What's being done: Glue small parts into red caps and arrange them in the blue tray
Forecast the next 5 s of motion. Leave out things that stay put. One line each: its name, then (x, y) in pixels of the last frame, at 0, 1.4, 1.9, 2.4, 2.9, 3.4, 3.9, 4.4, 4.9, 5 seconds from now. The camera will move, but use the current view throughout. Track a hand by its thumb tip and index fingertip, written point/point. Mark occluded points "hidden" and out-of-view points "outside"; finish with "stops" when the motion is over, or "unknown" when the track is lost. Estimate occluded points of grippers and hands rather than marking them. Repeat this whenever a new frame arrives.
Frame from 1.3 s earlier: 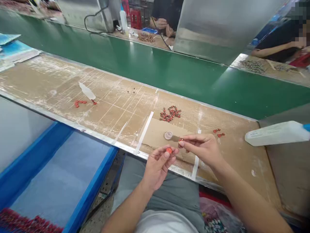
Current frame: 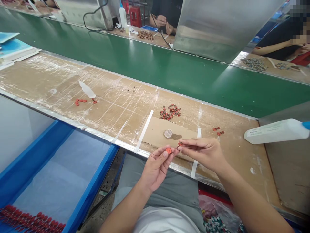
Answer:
red round cap: (169, 150) (163, 149) (163, 148) (163, 146) (166, 151) stops
small red and black figurine: (180, 145) (174, 130) (174, 130) (178, 133) (174, 149) stops
left hand: (167, 152)/(169, 148) (162, 150)/(163, 146) (161, 150)/(163, 146) (162, 147)/(164, 144) (165, 151)/(165, 147) (165, 152)/(165, 146) (165, 152)/(164, 147) (166, 154)/(165, 148) (167, 156)/(165, 148) (167, 156)/(165, 149)
right hand: (182, 150)/(179, 142) (174, 131)/(174, 128) (173, 132)/(172, 128) (176, 135)/(177, 131) (174, 153)/(175, 147) (174, 154)/(174, 148) (173, 154)/(174, 150) stops

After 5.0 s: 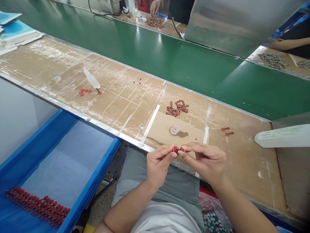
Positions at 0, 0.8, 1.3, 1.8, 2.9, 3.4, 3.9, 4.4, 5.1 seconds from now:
red round cap: (175, 150) (182, 155) (183, 154) (183, 155) (187, 152) (195, 151) (197, 154) (214, 157) (234, 139)
small red and black figurine: (182, 150) (189, 154) (190, 153) (191, 155) (195, 151) (204, 150) (206, 152) (223, 154) (241, 139)
left hand: (175, 154)/(173, 147) (182, 160)/(180, 151) (184, 159)/(180, 150) (183, 161)/(181, 151) (186, 158)/(185, 149) (194, 156)/(190, 146) (192, 155)/(191, 148) (196, 152)/(194, 143) (177, 149)/(182, 149)
right hand: (181, 155)/(183, 150) (186, 158)/(190, 152) (187, 158)/(190, 146) (186, 158)/(190, 147) (190, 155)/(192, 147) (197, 155)/(200, 145) (199, 156)/(202, 149) (213, 157)/(213, 145) (234, 138)/(240, 133)

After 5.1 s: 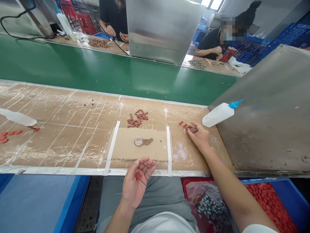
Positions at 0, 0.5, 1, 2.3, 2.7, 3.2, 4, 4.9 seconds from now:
red round cap: (139, 175) (145, 172) (149, 170) (136, 167) (136, 166) (134, 164) (133, 163) (132, 158)
small red and black figurine: hidden hidden hidden (155, 125) (153, 123) (154, 122) (152, 133) (141, 137)
left hand: (140, 161)/(146, 158) (140, 154)/(155, 151) (145, 164)/(154, 163) (135, 169)/(136, 163) (135, 168)/(135, 162) (132, 166)/(133, 161) (132, 165)/(132, 159) (130, 160)/(131, 155)
right hand: (188, 128)/(191, 123) (159, 180)/(155, 167) (153, 171)/(146, 160) (154, 127)/(153, 125) (155, 124)/(153, 127) (151, 124)/(153, 125) (150, 134)/(149, 135) (142, 139)/(139, 136)

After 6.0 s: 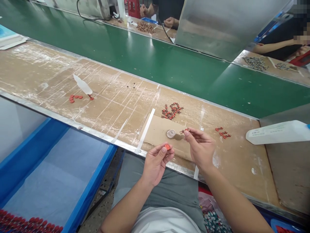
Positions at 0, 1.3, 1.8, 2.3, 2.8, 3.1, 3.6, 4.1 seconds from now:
red round cap: (167, 147) (174, 152) (174, 153) (175, 156) (181, 159) (182, 160) (182, 161) (182, 159)
small red and black figurine: (184, 131) (182, 152) (182, 153) (183, 156) (189, 159) (190, 159) (191, 161) (190, 157)
left hand: (165, 148)/(167, 144) (173, 155)/(172, 149) (175, 156)/(173, 150) (177, 160)/(174, 152) (182, 165)/(180, 155) (184, 167)/(182, 157) (185, 168)/(183, 159) (184, 165)/(182, 156)
right hand: (185, 134)/(187, 129) (181, 157)/(186, 152) (180, 158)/(185, 154) (181, 160)/(186, 155) (185, 162)/(192, 159) (186, 163)/(193, 158) (185, 164)/(191, 158) (184, 160)/(192, 155)

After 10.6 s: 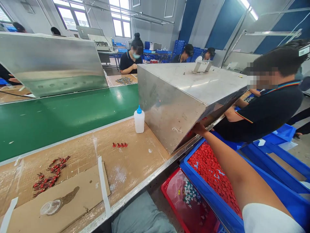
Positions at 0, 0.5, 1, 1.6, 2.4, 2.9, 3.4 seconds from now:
red round cap: hidden hidden (116, 202) outside outside outside outside
right hand: (188, 123)/(189, 121) (198, 127)/(200, 135) (116, 208)/(121, 211) outside outside outside (36, 178)/(43, 177)

